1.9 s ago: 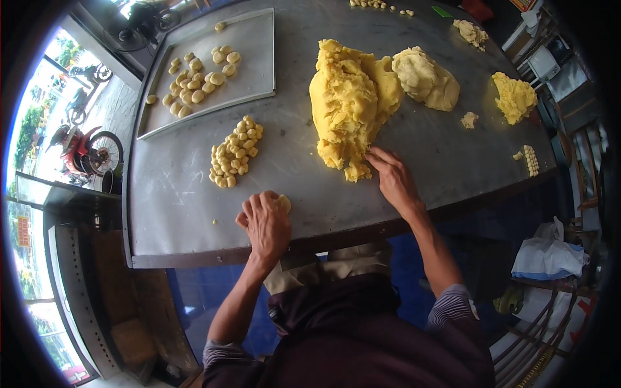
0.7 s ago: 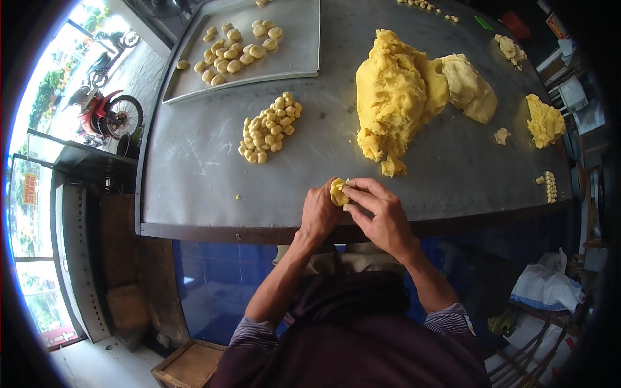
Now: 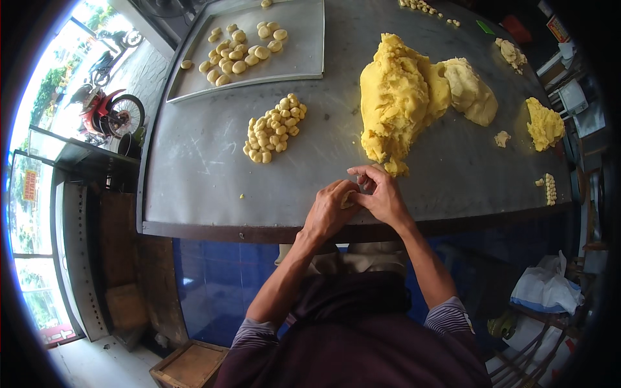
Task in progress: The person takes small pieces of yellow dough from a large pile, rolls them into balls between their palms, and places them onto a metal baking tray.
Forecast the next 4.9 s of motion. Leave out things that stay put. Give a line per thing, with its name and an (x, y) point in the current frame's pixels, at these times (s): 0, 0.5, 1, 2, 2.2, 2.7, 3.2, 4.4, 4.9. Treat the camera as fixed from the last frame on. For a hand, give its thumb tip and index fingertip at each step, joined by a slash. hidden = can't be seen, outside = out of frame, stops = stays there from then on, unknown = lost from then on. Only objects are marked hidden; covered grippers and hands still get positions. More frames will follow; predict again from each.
small round dough piece: (346, 199) (334, 188) (321, 175) (308, 188) (313, 188) (261, 52) stops
small round dough piece: hidden hidden hidden hidden hidden (244, 143) (256, 171) (315, 194) (326, 185)
pinch of yellow dough: hidden hidden hidden hidden hidden hidden hidden (407, 177) (380, 181)
left hand: (359, 205)/(355, 192) (354, 189)/(349, 192) (317, 166)/(328, 165) (306, 152)/(302, 157) (314, 150)/(309, 147) (248, 146)/(243, 132) (260, 168)/(255, 163) (343, 162)/(336, 143) (322, 178)/(318, 165)
right hand: (348, 199)/(350, 172) (383, 150)/(390, 125) (389, 148)/(393, 143) (398, 170)/(400, 155) (395, 172)/(398, 152) (394, 177)/(398, 155) (403, 177)/(409, 157) (414, 195)/(409, 178) (431, 174)/(424, 155)

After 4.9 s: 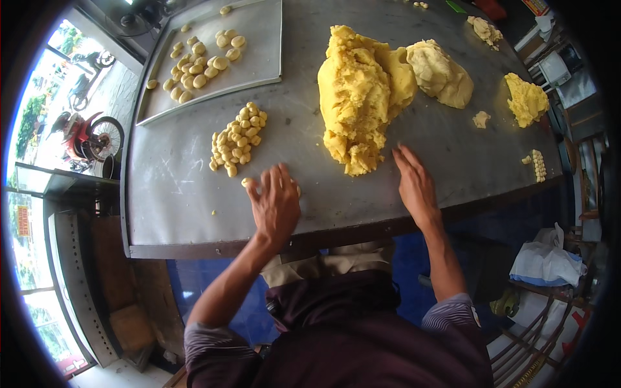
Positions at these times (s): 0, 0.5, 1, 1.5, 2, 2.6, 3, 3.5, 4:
small round dough piece: (296, 191) (293, 192) (305, 193) (310, 200) (301, 197) (290, 193) (283, 191) (290, 192) (220, 74)
pinch of yellow dough: (351, 181) (317, 189) (303, 185) hidden hidden hidden hidden hidden hidden
left hand: (292, 184)/(286, 171) (278, 183)/(285, 182) (315, 194)/(309, 188) (322, 204)/(317, 193) (303, 180)/(308, 189) (301, 194)/(300, 186) (277, 178)/(275, 179) (286, 187)/(281, 174) (259, 188)/(258, 177)
right hand: (407, 167)/(397, 148) (326, 209)/(316, 189) (314, 203)/(305, 190) (310, 203)/(313, 179) (366, 165)/(375, 130) (367, 175)/(367, 160) (372, 171)/(371, 158) (374, 176)/(378, 148) (375, 174)/(372, 154)

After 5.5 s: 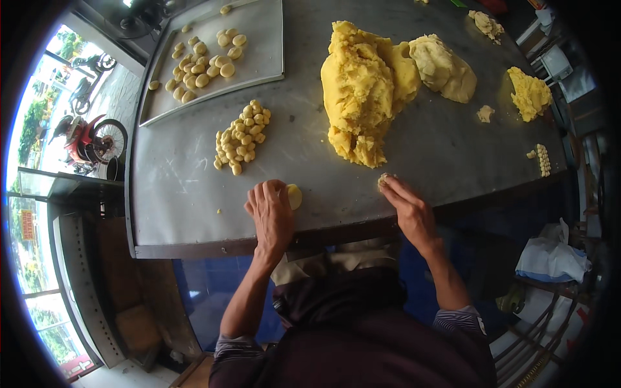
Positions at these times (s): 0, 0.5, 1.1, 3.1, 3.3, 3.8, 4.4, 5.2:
small round dough piece: (292, 196) (327, 185) (323, 201) (239, 125) hidden hidden hidden hidden
pinch of yellow dough: (383, 180) (331, 182) (325, 202) hidden hidden hidden hidden hidden
pinch of yellow dough: hidden hidden hidden hidden hidden hidden (391, 160) (325, 181)
left hand: (288, 192)/(281, 181) (327, 187)/(326, 181) (338, 202)/(334, 190) (249, 170)/(236, 159) (238, 168)/(225, 168) (291, 150)/(272, 136) (290, 169)/(277, 157) (295, 183)/(294, 176)
right hand: (400, 196)/(386, 176) (335, 199)/(328, 183) (326, 202)/(330, 179) (375, 163)/(373, 141) (371, 162)/(368, 143) (383, 164)/(383, 140) (393, 166)/(389, 151) (332, 197)/(326, 175)

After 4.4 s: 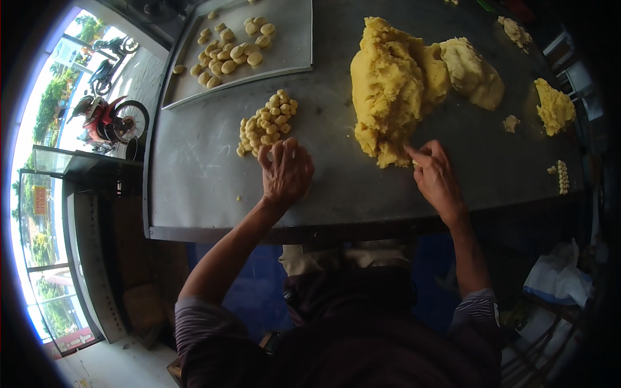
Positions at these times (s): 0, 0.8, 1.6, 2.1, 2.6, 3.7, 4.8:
small round dough piece: hidden (325, 181) (333, 191) (333, 186) (330, 189) hidden (317, 193)
pinch of yellow dough: (415, 162) (349, 178) (337, 189) (334, 188) (330, 188) hidden hidden
left hand: (314, 162)/(302, 150) (318, 177)/(318, 170) (352, 195)/(343, 179) (350, 186)/(340, 181) (353, 189)/(339, 182) (327, 178)/(331, 174) (314, 200)/(317, 180)
right hand: (417, 169)/(414, 153) (355, 195)/(350, 172) (343, 202)/(335, 185) (373, 170)/(364, 149) (405, 167)/(405, 155) (394, 166)/(381, 147) (407, 163)/(403, 143)

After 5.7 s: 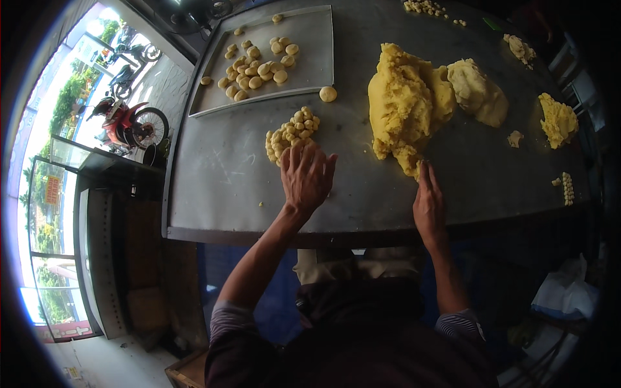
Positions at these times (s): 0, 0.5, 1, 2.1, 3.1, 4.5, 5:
small round dough piece: hidden (326, 200) hidden (354, 197) (343, 191) (310, 176) hidden
pinch of yellow dough: hidden (417, 181) (435, 171) (356, 190) hidden hidden hidden
left hand: (333, 158)/(321, 153) (347, 164)/(341, 147) (340, 169)/(334, 158) (362, 201)/(358, 192) (338, 178)/(350, 188) (309, 188)/(304, 167) (348, 98)/(329, 92)
right hand: (421, 183)/(422, 165) (418, 188)/(418, 170) (437, 175)/(437, 157) (360, 211)/(353, 193) (408, 176)/(408, 153) (413, 170)/(420, 146) (415, 177)/(414, 156)

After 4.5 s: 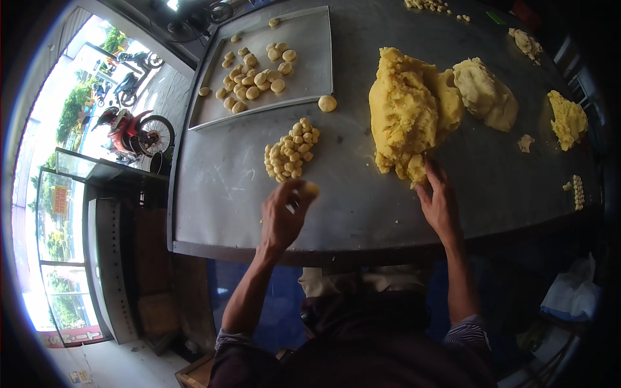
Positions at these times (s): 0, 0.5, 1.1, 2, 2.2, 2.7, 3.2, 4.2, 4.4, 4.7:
small round dough piece: hidden hidden hidden hidden hidden hidden hidden (334, 201) (337, 201) (369, 203)
pinch of yellow dough: hidden hidden hidden hidden hidden hidden hidden (424, 202) (383, 212) (371, 198)
left hand: (309, 203)/(303, 182) (347, 105)/(327, 99) (278, 175)/(273, 163) (269, 155)/(266, 152) (280, 158)/(277, 157) (298, 202)/(294, 186) (353, 174)/(344, 167) (328, 204)/(324, 197) (330, 198)/(329, 195) (357, 204)/(364, 198)
right hand: (417, 181)/(424, 155) (420, 187)/(419, 165) (421, 195)/(424, 175) (432, 184)/(431, 167) (434, 187)/(428, 172) (432, 189)/(431, 172) (440, 189)/(439, 169) (425, 217)/(417, 206) (386, 227)/(380, 217) (371, 215)/(369, 197)

